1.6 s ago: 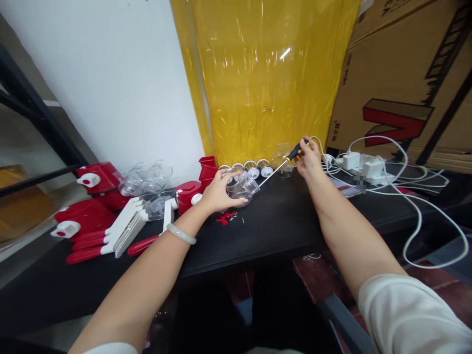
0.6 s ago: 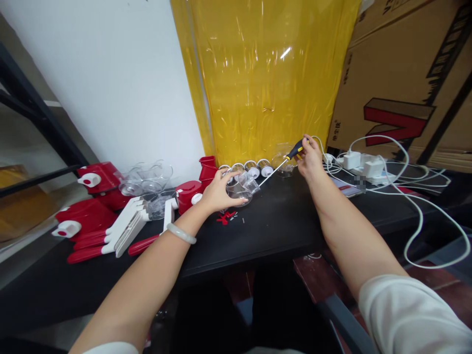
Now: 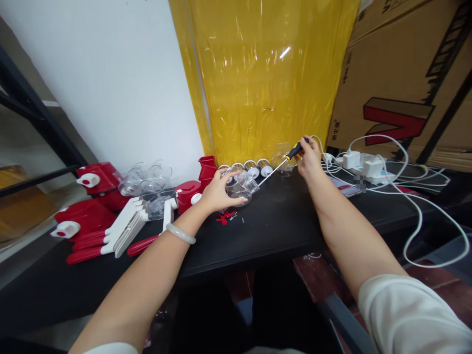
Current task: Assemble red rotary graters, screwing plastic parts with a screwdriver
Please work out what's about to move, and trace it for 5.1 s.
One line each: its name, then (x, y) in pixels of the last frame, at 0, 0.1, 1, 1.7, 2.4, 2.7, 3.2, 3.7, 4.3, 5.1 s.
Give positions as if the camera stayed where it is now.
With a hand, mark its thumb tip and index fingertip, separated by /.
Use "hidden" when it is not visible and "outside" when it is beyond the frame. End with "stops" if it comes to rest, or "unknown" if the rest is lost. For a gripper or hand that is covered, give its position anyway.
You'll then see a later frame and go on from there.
black and yellow screwdriver: (285, 159) (286, 159) (285, 158) (289, 159) (307, 162) (290, 169) (271, 179) (251, 194) stops
clear plastic grater housing: (243, 186) (242, 186) (242, 185) (244, 186) (234, 165) (206, 169) (178, 166) (171, 173) (185, 169) (172, 154)
left hand: (244, 202)/(240, 174) (244, 202)/(239, 174) (244, 202)/(240, 174) (246, 203)/(242, 174) (220, 177)/(249, 171) (193, 175)/(219, 169) (181, 193)/(155, 140) (169, 193)/(168, 156) (176, 181)/(175, 141) (195, 173)/(164, 151)
right hand: (302, 138)/(304, 137) (305, 137)/(304, 137) (300, 138)/(305, 138) (308, 137)/(311, 137) (313, 149)/(315, 152) (295, 159)/(302, 160) (279, 172)/(281, 170) (263, 180)/(264, 176) (192, 162)/(192, 141) (167, 131)/(172, 124)

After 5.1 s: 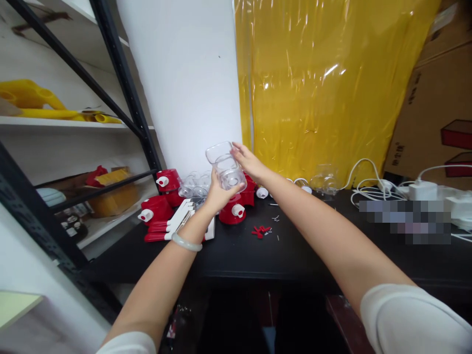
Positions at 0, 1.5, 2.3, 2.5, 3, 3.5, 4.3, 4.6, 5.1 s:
clear plastic grater housing: (226, 167) (227, 184) (227, 189) (227, 188) (230, 186) (240, 185) stops
red grater base with white knob: (232, 211) (232, 211) (232, 211) (232, 211) (231, 214) (241, 216) stops
left hand: (242, 184)/(219, 163) (235, 206)/(211, 187) (235, 204)/(211, 186) (235, 205)/(211, 186) (234, 204)/(211, 186) (240, 208)/(225, 186) (239, 207)/(228, 186) (239, 207)/(224, 183) (239, 207)/(225, 182)
right hand: (229, 150)/(229, 143) (213, 166)/(223, 161) (216, 162)/(227, 162) (216, 161)/(227, 162) (215, 165)/(233, 163) (228, 167)/(246, 166) (298, 182)/(305, 179) (296, 186)/(307, 184) unknown

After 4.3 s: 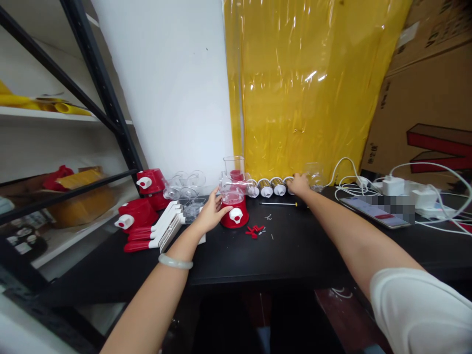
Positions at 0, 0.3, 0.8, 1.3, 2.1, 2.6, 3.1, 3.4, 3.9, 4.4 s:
metal grater drum with white ends: (291, 185) (290, 185) hidden hidden (248, 185) (242, 183) (240, 184) (237, 185) (234, 184) (234, 184)
left hand: (231, 207)/(219, 187) (231, 207)/(214, 183) (232, 207)/(216, 182) (231, 207)/(215, 182) (231, 208)/(211, 180) (229, 204)/(215, 180) (230, 204)/(217, 179) (230, 203)/(215, 179) (227, 198)/(214, 181) (215, 190)/(210, 184)

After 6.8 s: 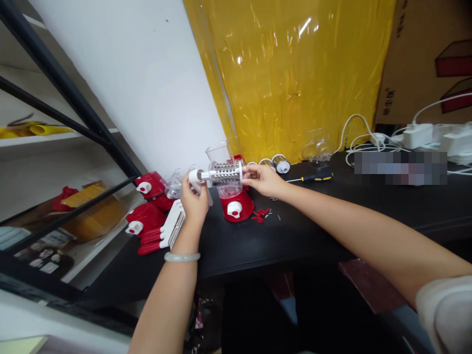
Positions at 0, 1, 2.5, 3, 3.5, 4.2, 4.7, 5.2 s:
white crank handle with red grip: (195, 184) (201, 184) hidden hidden hidden (202, 187) (201, 187) (203, 206)
right hand: (242, 183)/(238, 177) (242, 183)/(238, 177) (242, 181)/(240, 177) (242, 182)/(240, 176) (242, 182)/(241, 177) (243, 182)/(241, 177) (242, 182)/(242, 176) (245, 172)/(246, 180)

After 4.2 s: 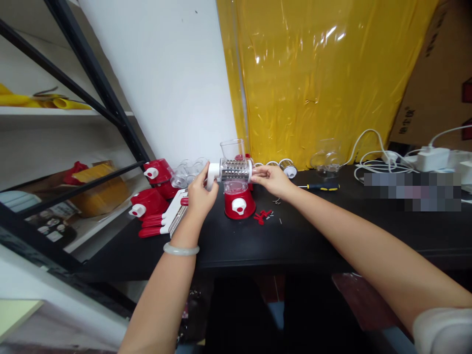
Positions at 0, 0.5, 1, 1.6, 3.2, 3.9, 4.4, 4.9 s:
white crank handle with red grip: (211, 179) (211, 179) (206, 198) (201, 141) (205, 157) (205, 206) (209, 215) (207, 203)
left hand: (215, 182)/(209, 163) (215, 182)/(208, 163) (202, 215)/(202, 200) (190, 131)/(188, 131) (193, 168)/(186, 163) (197, 221)/(190, 223) (192, 234)/(198, 226) (208, 201)/(202, 184)
right hand: (249, 180)/(248, 175) (248, 181)/(249, 175) (253, 171)/(253, 179) (254, 172)/(255, 176) (254, 171)/(257, 177) (253, 172)/(256, 177) (263, 160)/(262, 165) (247, 172)/(246, 166)

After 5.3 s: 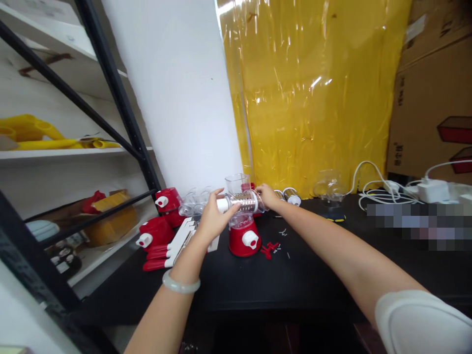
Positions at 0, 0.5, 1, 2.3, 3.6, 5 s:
clear plastic grater housing: (239, 200) (239, 200) (239, 200) (239, 200) (242, 203) (320, 163)
red grater base with white knob: (244, 239) (244, 239) (244, 239) (244, 239) (245, 239) (330, 192)
metal grater drum with white ends: (243, 203) (243, 203) (243, 203) (243, 203) (243, 204) (319, 163)
white crank handle with red grip: (220, 208) (221, 209) (221, 210) (222, 210) (222, 208) (317, 163)
red plastic food pusher: (249, 189) (252, 156) (234, 166) (236, 167) (239, 185) (320, 147)
left hand: (237, 204)/(222, 190) (238, 208)/(224, 196) (238, 209)/(225, 197) (239, 208)/(225, 196) (241, 212)/(225, 194) (335, 166)/(308, 159)
right hand: (254, 197)/(254, 197) (258, 156)/(260, 155) (237, 159)/(236, 160) (235, 169)/(232, 159) (298, 168)/(300, 160) (338, 192)/(355, 181)

